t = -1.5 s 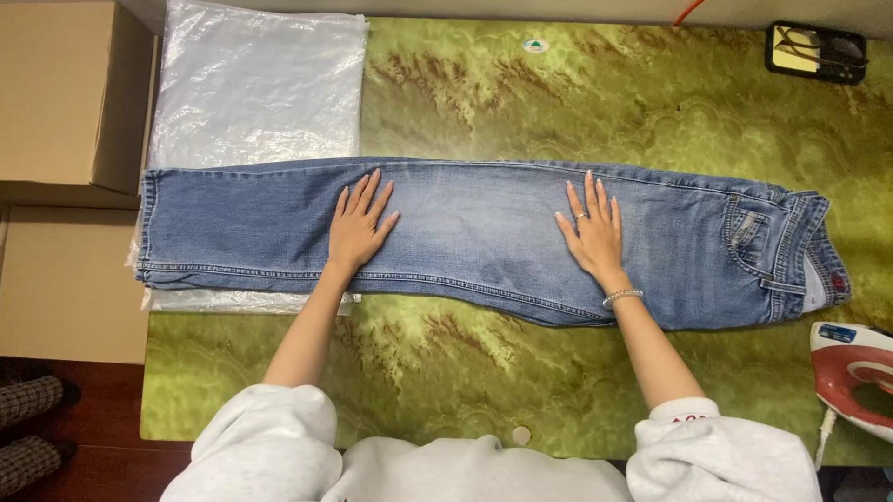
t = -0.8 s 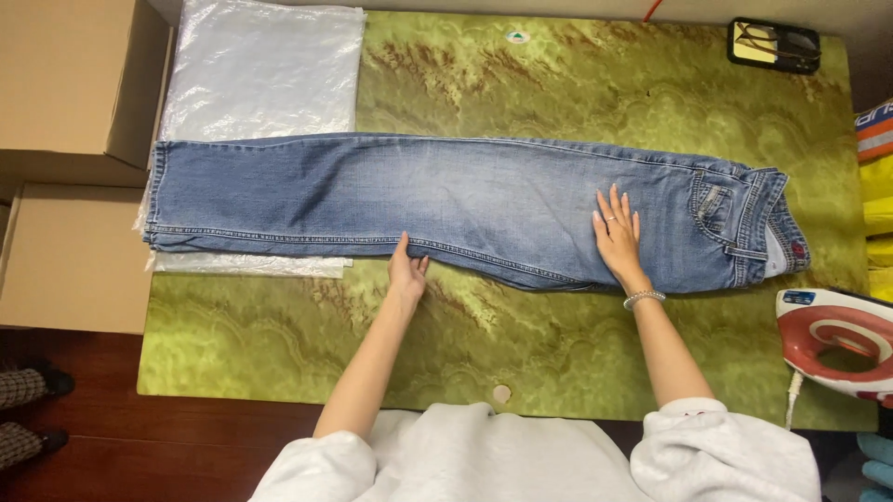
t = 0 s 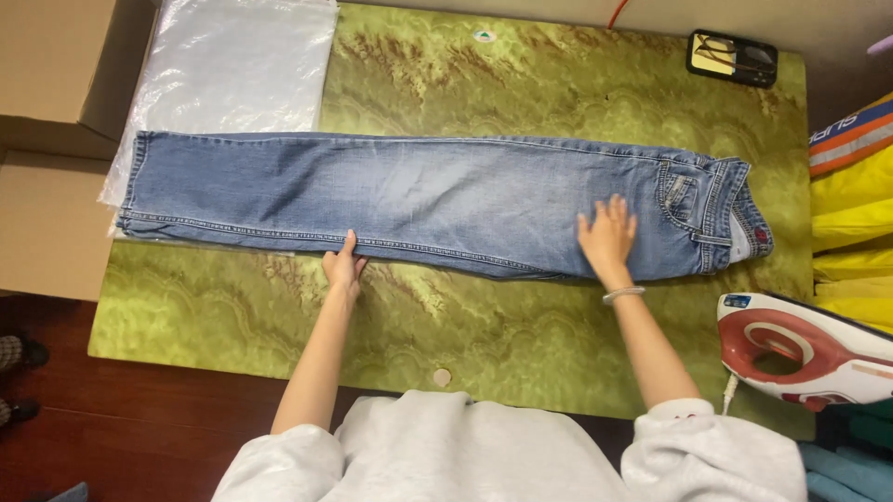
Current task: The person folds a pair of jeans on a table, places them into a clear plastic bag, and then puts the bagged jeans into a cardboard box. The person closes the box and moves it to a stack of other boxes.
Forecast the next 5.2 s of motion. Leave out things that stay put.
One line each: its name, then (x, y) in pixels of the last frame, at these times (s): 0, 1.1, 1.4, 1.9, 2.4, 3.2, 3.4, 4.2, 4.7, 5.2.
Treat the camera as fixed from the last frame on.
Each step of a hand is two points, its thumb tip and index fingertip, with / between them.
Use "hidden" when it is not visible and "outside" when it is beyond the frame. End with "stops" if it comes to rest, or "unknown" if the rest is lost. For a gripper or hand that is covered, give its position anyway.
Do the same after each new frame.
blue denim jeans: (446, 204) (447, 201) (446, 200) (446, 200) (446, 200) (446, 200) (446, 200) (441, 202) (431, 196) (421, 192)
left hand: (351, 233)/(345, 244) (391, 232)/(355, 217) (388, 239)/(385, 208) (501, 229)/(490, 199) (384, 197)/(372, 175) (323, 165)/(321, 139) (284, 168)/(285, 144) (264, 142)/(259, 138) (235, 133)/(220, 119) (283, 174)/(275, 149)
right hand: (579, 218)/(595, 204) (532, 231)/(532, 201) (693, 216)/(721, 197) (568, 213)/(593, 180) (542, 214)/(561, 191) (440, 198)/(453, 175) (439, 200)/(453, 177) (440, 202)/(456, 179) (442, 200)/(457, 179) (343, 168)/(355, 139)

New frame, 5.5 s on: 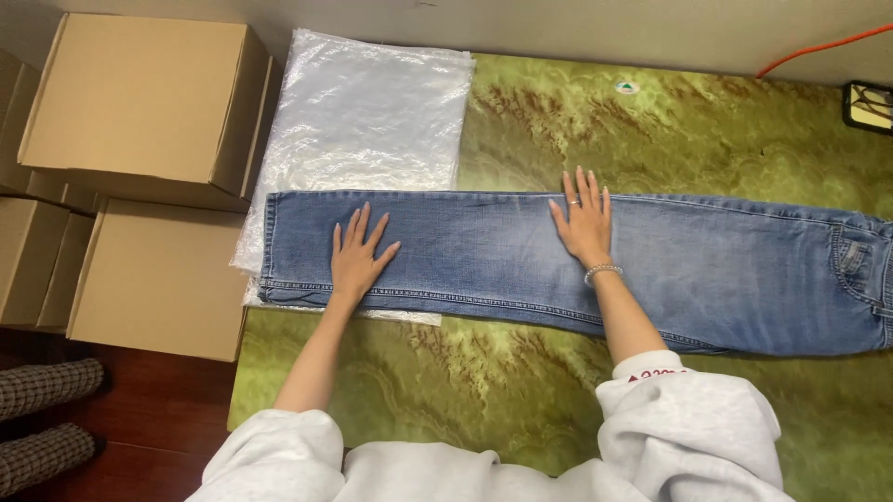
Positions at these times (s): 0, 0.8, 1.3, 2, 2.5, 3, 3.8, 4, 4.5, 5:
blue denim jeans: (586, 264) (586, 264) (586, 264) (577, 263) (588, 278) (634, 273) (650, 273) (644, 269) (689, 268) (698, 274)
left hand: (400, 244)/(389, 215) (434, 234)/(423, 207) (354, 231)/(333, 209) (282, 240)/(248, 235) (308, 218)/(311, 216) (486, 261)/(470, 249) (501, 266)/(471, 264) (497, 260)/(466, 258) (628, 275)/(612, 262) (592, 264)/(588, 259)
right hand: (549, 204)/(564, 175) (623, 225)/(643, 197) (572, 246)/(587, 222) (573, 278)/(586, 253) (577, 282)/(587, 258) (643, 292)/(653, 266) (800, 272)/(828, 246) (768, 266)/(803, 245) (671, 267)/(641, 265) (601, 275)/(615, 263)

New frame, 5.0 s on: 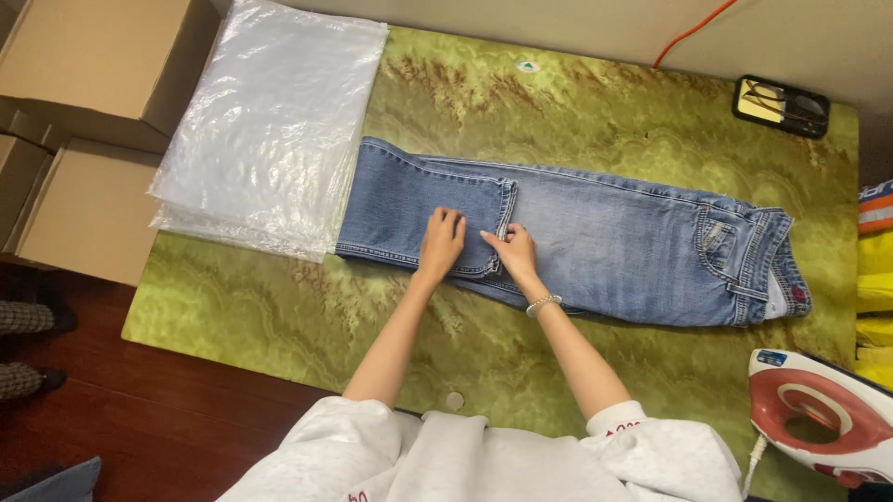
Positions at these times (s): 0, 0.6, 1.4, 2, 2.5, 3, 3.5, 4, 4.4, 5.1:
blue denim jeans: (565, 241) (567, 243) (554, 238) (551, 235) (554, 238) (561, 238) (554, 243) (437, 220) (477, 213) (530, 224)
left hand: (463, 221)/(462, 218) (412, 215)/(410, 189) (406, 188)/(402, 163) (406, 194)/(398, 168) (386, 202)/(364, 179) (370, 218)/(350, 220) (366, 201)/(366, 200) (252, 125)/(241, 129) (495, 183)/(485, 179) (522, 257)/(512, 231)
right hand: (479, 236)/(501, 230) (519, 229)/(525, 229) (520, 236)/(525, 237) (504, 237)/(525, 204) (481, 228)/(499, 203) (456, 218)/(472, 190) (529, 244)/(552, 223) (428, 200)/(442, 185) (499, 154)/(473, 162) (622, 216)/(624, 206)

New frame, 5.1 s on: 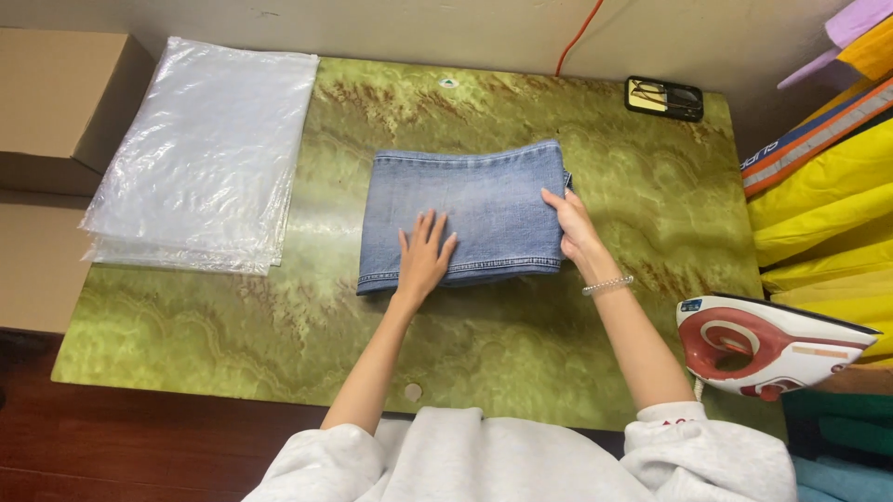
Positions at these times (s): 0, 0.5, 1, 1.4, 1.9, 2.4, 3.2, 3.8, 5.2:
blue denim jeans: (467, 216) (470, 205) (482, 195) (511, 175) (521, 214) (480, 188) (438, 182) (492, 216) (505, 242)
left hand: (456, 236)/(446, 216) (433, 279)/(425, 236) (392, 259)/(357, 245) (382, 230)/(377, 222) (406, 263)/(419, 220) (384, 241)/(377, 231) (403, 196)/(394, 190) (439, 243)/(436, 239) (416, 236)/(395, 218)
right hand: (538, 189)/(540, 183) (543, 174)/(546, 165) (557, 163)/(559, 165) (601, 129)/(602, 129) (608, 208)/(610, 208) (516, 124)/(520, 122) (398, 100)/(409, 106) (579, 212)/(581, 210) (576, 245)/(610, 218)

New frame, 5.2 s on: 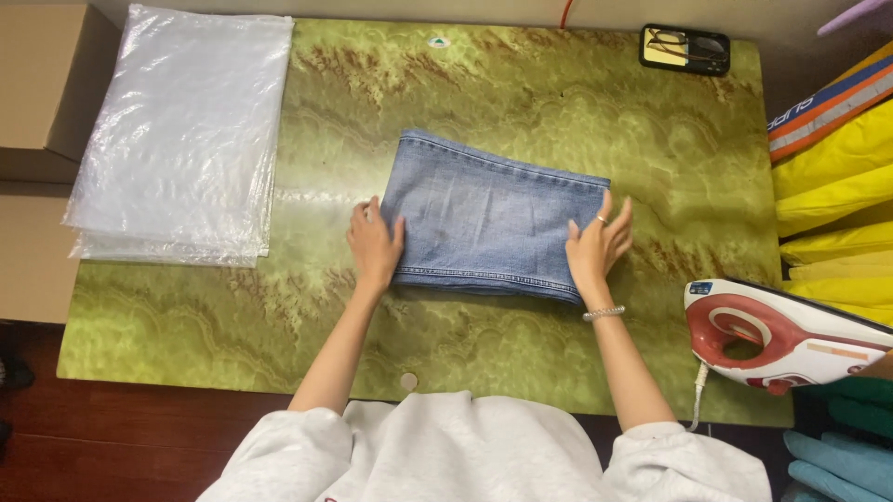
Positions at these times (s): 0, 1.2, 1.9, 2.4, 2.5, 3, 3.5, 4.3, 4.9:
clear plastic bag: (187, 127) (187, 127) (187, 127) (187, 127) (187, 127) (171, 133) (256, 191) (241, 183) (212, 191)
left hand: (399, 218)/(376, 200) (469, 226)/(464, 203) (241, 218)/(239, 214) (237, 232)/(216, 214) (232, 234)/(212, 215) (185, 168)/(189, 177) (255, 201)/(263, 205) (178, 218)/(182, 232) (181, 234)/(186, 219)
right hand: (571, 222)/(608, 191) (549, 242)/(547, 224) (462, 186)/(456, 175) (359, 196)/(360, 187) (343, 202)/(344, 193) (296, 171)/(300, 163) (234, 180)/(254, 166) (275, 178)/(324, 191) (280, 229)/(297, 202)

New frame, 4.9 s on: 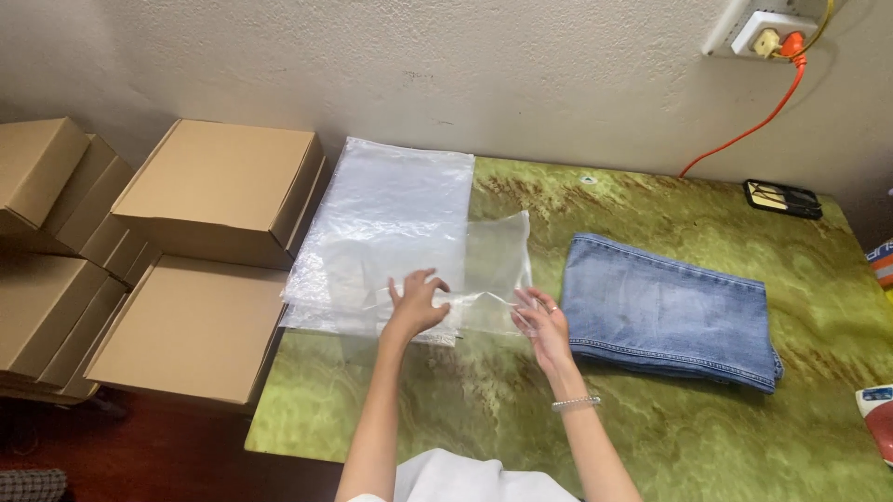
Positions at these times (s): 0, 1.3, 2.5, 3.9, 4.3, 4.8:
clear plastic bag: (426, 279) (430, 255) (423, 251) (388, 271) (395, 270) (395, 264)
left hand: (449, 308)/(448, 296) (373, 289)/(362, 298) (437, 289)/(439, 307) (350, 301)/(340, 329) (364, 315)/(347, 306) (428, 317)/(423, 305)
right hand: (517, 313)/(530, 290) (504, 299)/(532, 271) (437, 297)/(437, 312) (422, 307)/(413, 321) (422, 305)/(429, 321) (433, 292)/(431, 299)

